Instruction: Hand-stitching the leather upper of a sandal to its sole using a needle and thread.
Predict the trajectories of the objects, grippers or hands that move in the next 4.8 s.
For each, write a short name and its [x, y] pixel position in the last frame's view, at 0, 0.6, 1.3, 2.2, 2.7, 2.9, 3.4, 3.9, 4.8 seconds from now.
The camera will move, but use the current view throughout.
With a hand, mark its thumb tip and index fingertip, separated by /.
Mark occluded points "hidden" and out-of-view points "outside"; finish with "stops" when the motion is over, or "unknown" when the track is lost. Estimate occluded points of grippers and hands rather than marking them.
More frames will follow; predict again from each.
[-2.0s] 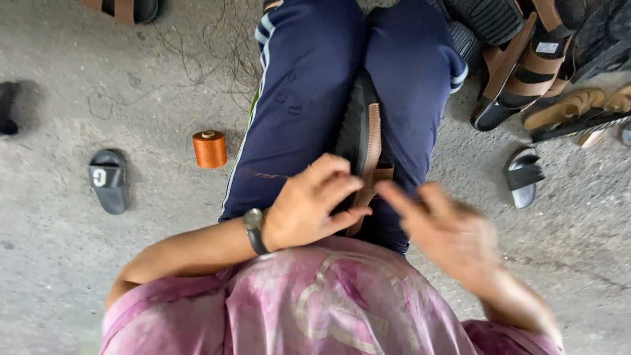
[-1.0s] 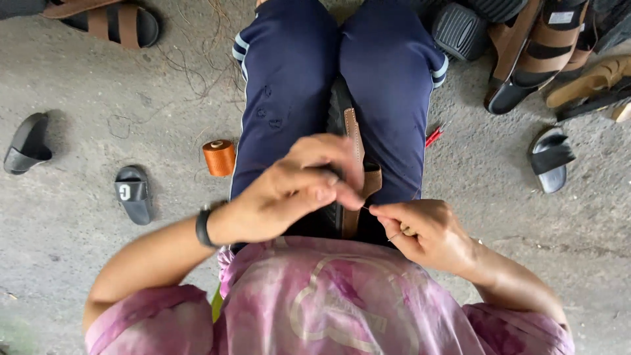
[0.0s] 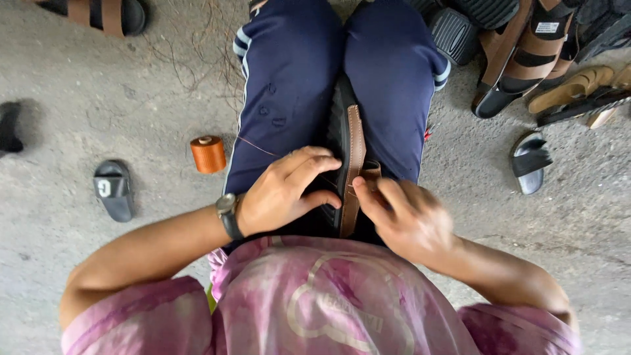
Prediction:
stitching awl needle: [369, 186] [371, 189] [374, 193] hidden hidden hidden [378, 205] [373, 186] [367, 185]
orange thread strand: [260, 149] [244, 193] [262, 160] [245, 195] [386, 212] [393, 188] [358, 195] [263, 130] [230, 193]
left hand: [344, 202]/[339, 165] [333, 204]/[325, 191] [342, 207]/[339, 166] [337, 201]/[331, 193] [350, 232]/[343, 223] [345, 223]/[331, 195] [350, 143]/[353, 173] [333, 195]/[329, 148] [322, 197]/[330, 202]
right hand: [379, 202]/[359, 183] [374, 203]/[360, 187] [389, 201]/[361, 185] [390, 204]/[374, 184] [451, 224]/[434, 215] [507, 201]/[516, 180] [380, 206]/[366, 200] [386, 185]/[358, 177] [363, 195]/[364, 179]

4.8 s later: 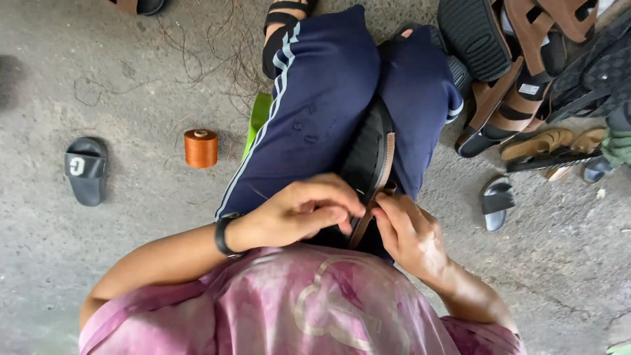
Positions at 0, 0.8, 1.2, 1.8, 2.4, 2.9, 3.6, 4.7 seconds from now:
stitching awl needle: [380, 202] hidden hidden [399, 199] [376, 189] [385, 201] hidden [404, 190]
orange thread strand: [258, 191] [401, 220] [386, 192] [356, 142] [300, 136] [267, 178] [413, 199] [304, 131]
left hand: [348, 207]/[355, 214] [360, 226]/[361, 221] [362, 205]/[346, 215] [346, 94]/[341, 86] [368, 203]/[368, 161] [355, 204]/[356, 190] [372, 223]/[362, 205] [366, 201]/[371, 153]
right hand: [374, 211]/[377, 196] [462, 236]/[446, 228] [384, 224]/[399, 192] [395, 208]/[393, 188] [385, 196]/[375, 182] [387, 209]/[381, 190] [405, 224]/[406, 199] [410, 192]/[388, 180]

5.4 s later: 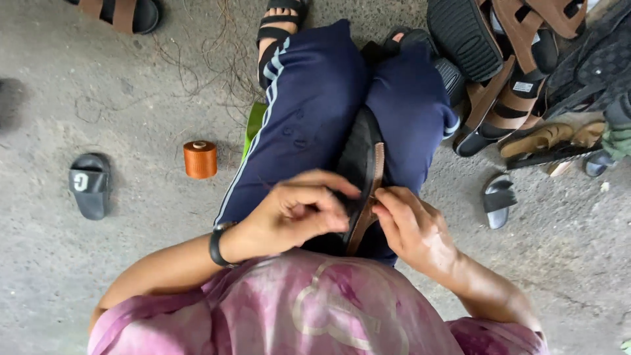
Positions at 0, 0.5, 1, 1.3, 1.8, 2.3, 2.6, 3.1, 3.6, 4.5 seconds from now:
stitching awl needle: [377, 200] hidden hidden hidden [390, 221] [397, 200] [391, 192] [375, 197] [377, 201] [381, 210]
orange thread strand: [266, 183] [403, 198] [404, 201] [390, 226] [378, 213] [344, 164] [291, 142] [272, 166] [255, 188] [370, 214]
left hand: [346, 220]/[330, 217] [364, 211]/[378, 199] [358, 225]/[353, 222] [357, 225]/[351, 230] [363, 193]/[373, 211] [322, 98]/[322, 78] [355, 210]/[352, 175] [357, 210]/[331, 192] [356, 200]/[356, 188] [359, 211]/[334, 206]
right hand: [372, 208]/[373, 191] [418, 234]/[409, 198] [498, 223]/[485, 213] [436, 229]/[427, 220] [400, 220]/[384, 216] [392, 201]/[380, 189] [399, 194]/[372, 185] [377, 201]/[373, 185] [407, 206]/[382, 186] [384, 218]/[383, 186]

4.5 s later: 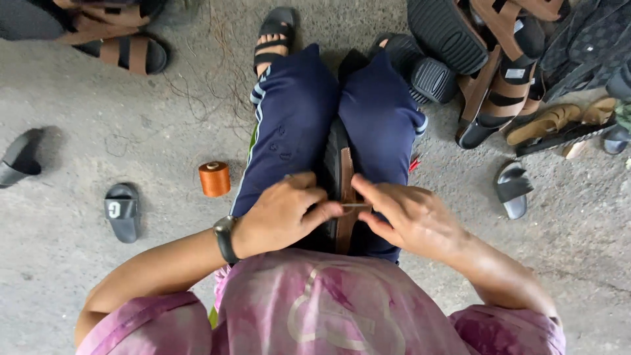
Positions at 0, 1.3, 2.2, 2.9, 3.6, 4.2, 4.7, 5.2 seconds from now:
brown leather sandal with black sole: [341, 185] [342, 165] [344, 159] [347, 145] [360, 175] [360, 179] [348, 156] [353, 155]
stitching awl needle: [361, 205] hidden hidden hidden [384, 180] [406, 180] [383, 159] [379, 161]
orange thread strand: [351, 209] [270, 146] [255, 148] [377, 167] [376, 169] [375, 172] [334, 127] [275, 126]
left hand: [341, 207]/[320, 205] [341, 187]/[336, 153] [334, 187]/[322, 156] [357, 172]/[356, 159] [360, 200]/[360, 194] [352, 128]/[364, 155] [309, 97]/[315, 72] [353, 169]/[345, 134]
right hand: [366, 212]/[359, 183] [384, 176]/[352, 162] [357, 188]/[351, 167] [407, 178]/[381, 166] [397, 187]/[402, 149] [388, 181]/[379, 178] [391, 158]/[364, 147] [385, 166]/[358, 150]

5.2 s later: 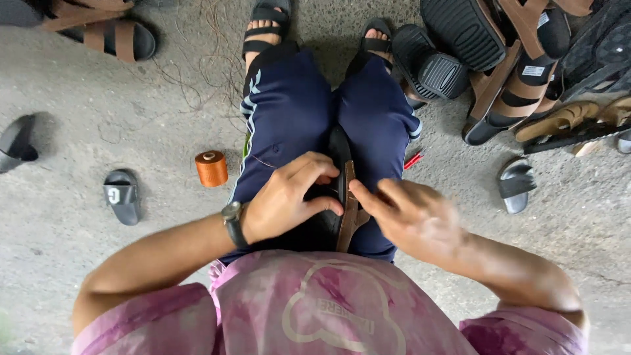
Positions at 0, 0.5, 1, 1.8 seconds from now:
brown leather sandal with black sole: [345, 191] [342, 187] [342, 179] [343, 212]
stitching awl needle: [372, 198] [369, 198] [387, 208] [389, 219]
orange thread strand: [264, 163] [262, 173] [261, 182] [360, 207]
left hand: [344, 207]/[337, 172] [323, 204]/[330, 194] [351, 211]/[356, 211] [337, 185]/[358, 200]
right hand: [378, 201]/[351, 186] [358, 201]/[358, 182] [395, 218]/[368, 211] [376, 218]/[368, 212]

